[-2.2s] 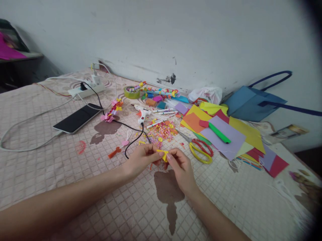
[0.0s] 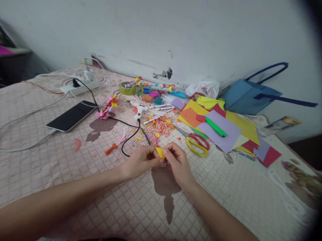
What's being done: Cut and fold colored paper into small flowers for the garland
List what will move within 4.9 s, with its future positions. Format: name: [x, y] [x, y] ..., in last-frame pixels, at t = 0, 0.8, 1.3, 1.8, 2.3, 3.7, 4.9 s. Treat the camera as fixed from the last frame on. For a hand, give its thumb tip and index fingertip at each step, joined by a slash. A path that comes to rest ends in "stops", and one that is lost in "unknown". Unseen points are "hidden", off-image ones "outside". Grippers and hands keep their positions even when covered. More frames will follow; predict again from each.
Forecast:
small yellow folded paper: [160, 153] [162, 147] [159, 149] [159, 127] [159, 134] [154, 122] [153, 122]
scissors with yellow and red handles: [192, 140] [192, 140] [192, 140] [190, 139] [199, 130] [167, 157] [165, 156]
left hand: [166, 161]/[160, 164] [160, 147]/[157, 152] [158, 144]/[154, 148] [158, 127]/[155, 127] [159, 133]/[157, 134] [151, 121]/[148, 124] [152, 122]/[149, 124]
right hand: [165, 150]/[165, 156] [162, 150]/[164, 156] [167, 148]/[166, 152] [193, 145]/[198, 142] [191, 140]/[192, 138] [163, 161]/[157, 164] [160, 160]/[159, 164]

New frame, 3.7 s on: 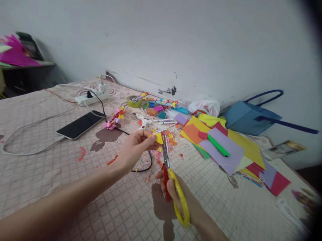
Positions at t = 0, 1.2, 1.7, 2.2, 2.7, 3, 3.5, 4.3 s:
small yellow folded paper: [159, 138] [158, 138] [158, 138] [158, 138] [159, 141] [159, 143] [166, 160] [164, 170]
scissors with yellow and red handles: [171, 175] [168, 174] [168, 174] [168, 174] [169, 174] [186, 157] [194, 157] [198, 158]
left hand: [157, 137]/[154, 140] [157, 137]/[154, 140] [157, 137]/[154, 140] [157, 137]/[154, 139] [159, 138]/[155, 142] [160, 141]/[155, 145] [167, 157]/[162, 162] [166, 163]/[162, 174]
right hand: [166, 179]/[158, 181] [163, 177]/[161, 182] [162, 178]/[162, 185] [162, 179]/[163, 187] [164, 178]/[163, 187] [181, 158]/[183, 163] [194, 155]/[192, 154] [170, 170]/[168, 175]

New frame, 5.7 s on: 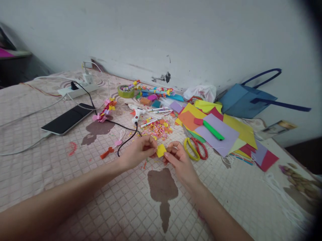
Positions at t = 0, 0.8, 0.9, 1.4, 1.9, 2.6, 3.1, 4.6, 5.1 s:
small yellow folded paper: [161, 151] [163, 149] [163, 148] [162, 150] [161, 151] [162, 161] [160, 154] [163, 162] [164, 161]
left hand: [159, 151]/[157, 149] [162, 153]/[161, 152] [163, 153]/[161, 153] [163, 153]/[159, 154] [163, 153]/[158, 149] [163, 158]/[159, 150] [166, 161]/[163, 160] [165, 160]/[160, 164] [166, 156]/[162, 164]
right hand: [165, 153]/[169, 151] [166, 154]/[167, 153] [166, 153]/[167, 153] [165, 153]/[167, 153] [164, 154]/[164, 157] [163, 155]/[163, 160] [165, 153]/[164, 159] [164, 155]/[165, 162] [165, 154]/[166, 162]

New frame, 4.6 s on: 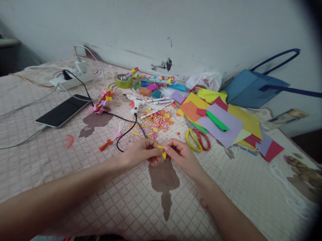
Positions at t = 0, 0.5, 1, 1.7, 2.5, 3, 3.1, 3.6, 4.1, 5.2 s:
small yellow folded paper: [164, 153] [165, 153] [163, 149] [162, 150] [164, 148] [166, 143] [166, 142] [163, 145] [161, 149] [162, 150]
left hand: [166, 151]/[161, 156] [167, 148]/[163, 156] [170, 153]/[163, 158] [170, 160]/[165, 162] [164, 142]/[162, 147] [161, 145]/[165, 143] [161, 143]/[164, 141] [164, 145]/[160, 150] [163, 145]/[159, 150] [164, 146]/[161, 153]
right hand: [165, 147]/[166, 154] [166, 146]/[167, 153] [166, 146]/[168, 154] [166, 146]/[167, 155] [167, 145]/[166, 151] [170, 142]/[168, 150] [169, 143]/[169, 150] [167, 144]/[166, 150] [171, 141]/[165, 151] [169, 142]/[166, 152]

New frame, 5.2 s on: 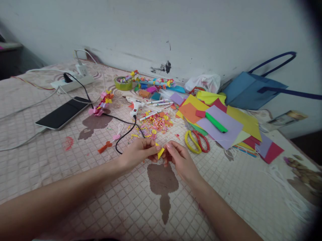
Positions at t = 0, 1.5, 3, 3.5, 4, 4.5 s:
left hand: [162, 148]/[159, 155] [163, 149]/[158, 156] [162, 146]/[159, 154] [166, 155]/[161, 160] [164, 149]/[160, 154] [162, 147]/[158, 153]
right hand: [168, 144]/[165, 154] [164, 147]/[163, 154] stops

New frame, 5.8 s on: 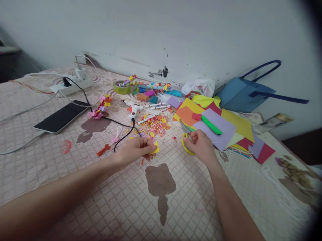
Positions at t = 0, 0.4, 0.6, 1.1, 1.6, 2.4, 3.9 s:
small yellow folded paper: [156, 149] [158, 140] [157, 135] [148, 132] [146, 128] stops
scissors with yellow and red handles: [189, 137] [189, 137] [192, 133] [160, 150] [158, 153] stops
left hand: [159, 148]/[154, 152] [161, 140]/[156, 144] [160, 135]/[156, 140] [152, 130]/[148, 135] [149, 127]/[145, 132] stops
right hand: [184, 138]/[190, 138] [189, 140]/[195, 138] [191, 136]/[196, 135] [161, 155]/[161, 158] [158, 159]/[161, 161] [157, 160]/[163, 161] [156, 161]/[164, 161]

